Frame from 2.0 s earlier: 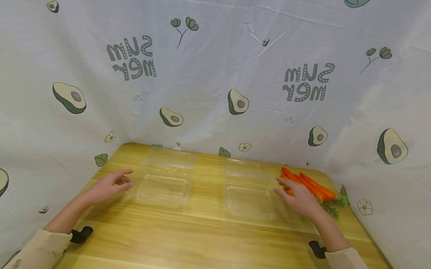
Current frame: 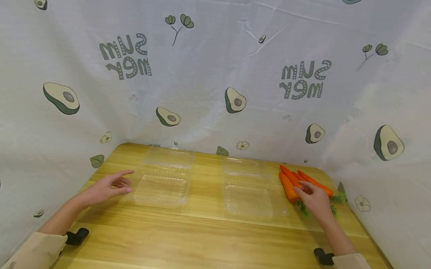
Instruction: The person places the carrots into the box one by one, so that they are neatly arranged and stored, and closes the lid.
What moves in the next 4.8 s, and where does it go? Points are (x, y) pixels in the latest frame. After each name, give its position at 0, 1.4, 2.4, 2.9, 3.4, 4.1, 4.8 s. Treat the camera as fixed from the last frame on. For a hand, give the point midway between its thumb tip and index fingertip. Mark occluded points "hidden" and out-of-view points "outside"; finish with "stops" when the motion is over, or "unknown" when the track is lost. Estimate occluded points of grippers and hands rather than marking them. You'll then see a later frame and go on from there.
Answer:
right hand: (305, 187) (307, 195) stops

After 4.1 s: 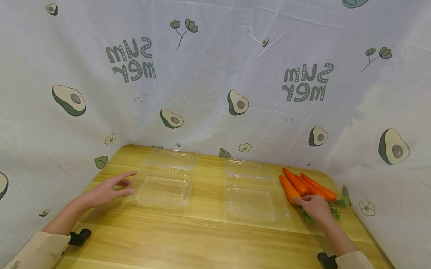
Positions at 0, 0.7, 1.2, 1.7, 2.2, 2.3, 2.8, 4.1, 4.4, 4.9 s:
orange carrot with green leaves: (290, 191) (290, 191) (291, 187) (287, 182) (283, 179) (282, 177) (273, 172) (242, 164) (234, 164) (223, 164)
right hand: (306, 201) (307, 199) (308, 195) (305, 191) (301, 187) (300, 186) (291, 182) (260, 172) (253, 171) (241, 171)

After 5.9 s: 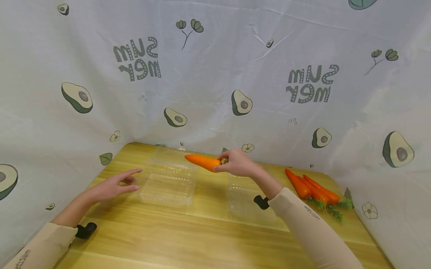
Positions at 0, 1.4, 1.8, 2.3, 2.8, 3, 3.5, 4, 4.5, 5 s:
orange carrot with green leaves: (205, 162) (179, 170) (174, 172) (172, 178) (171, 179) stops
right hand: (223, 168) (197, 173) (192, 176) (191, 181) (193, 183) (192, 185) (191, 186) (187, 185) stops

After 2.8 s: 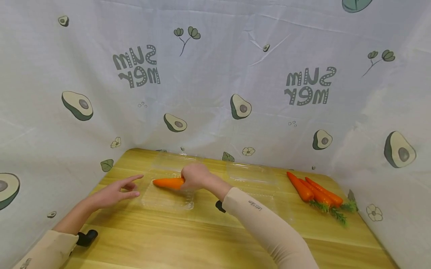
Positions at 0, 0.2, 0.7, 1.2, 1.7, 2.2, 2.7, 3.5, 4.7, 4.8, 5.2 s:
right hand: (193, 187) (192, 189) (191, 191) (188, 189) (189, 186) (188, 187) (187, 186) (198, 181) (237, 185) (241, 185) (256, 184)

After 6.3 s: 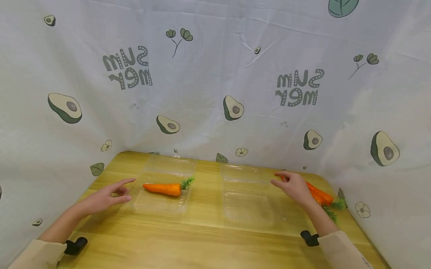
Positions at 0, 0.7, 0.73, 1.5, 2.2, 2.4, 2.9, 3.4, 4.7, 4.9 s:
right hand: (281, 178) (292, 180) (293, 180) (301, 185) (307, 189) (308, 189) (310, 191) stops

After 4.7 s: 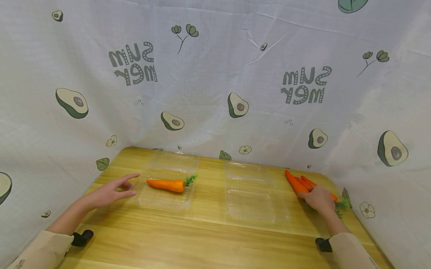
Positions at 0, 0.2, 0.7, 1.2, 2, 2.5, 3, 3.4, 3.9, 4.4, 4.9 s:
orange carrot with green leaves: (297, 185) (297, 184) (295, 179) (289, 172) (273, 165) (260, 164) (250, 164) (241, 165) (231, 166) (219, 167) (204, 168)
right hand: (314, 194) (314, 193) (312, 189) (306, 181) (289, 175) (278, 172) (266, 172) (258, 172) (249, 172) (236, 173) (222, 173)

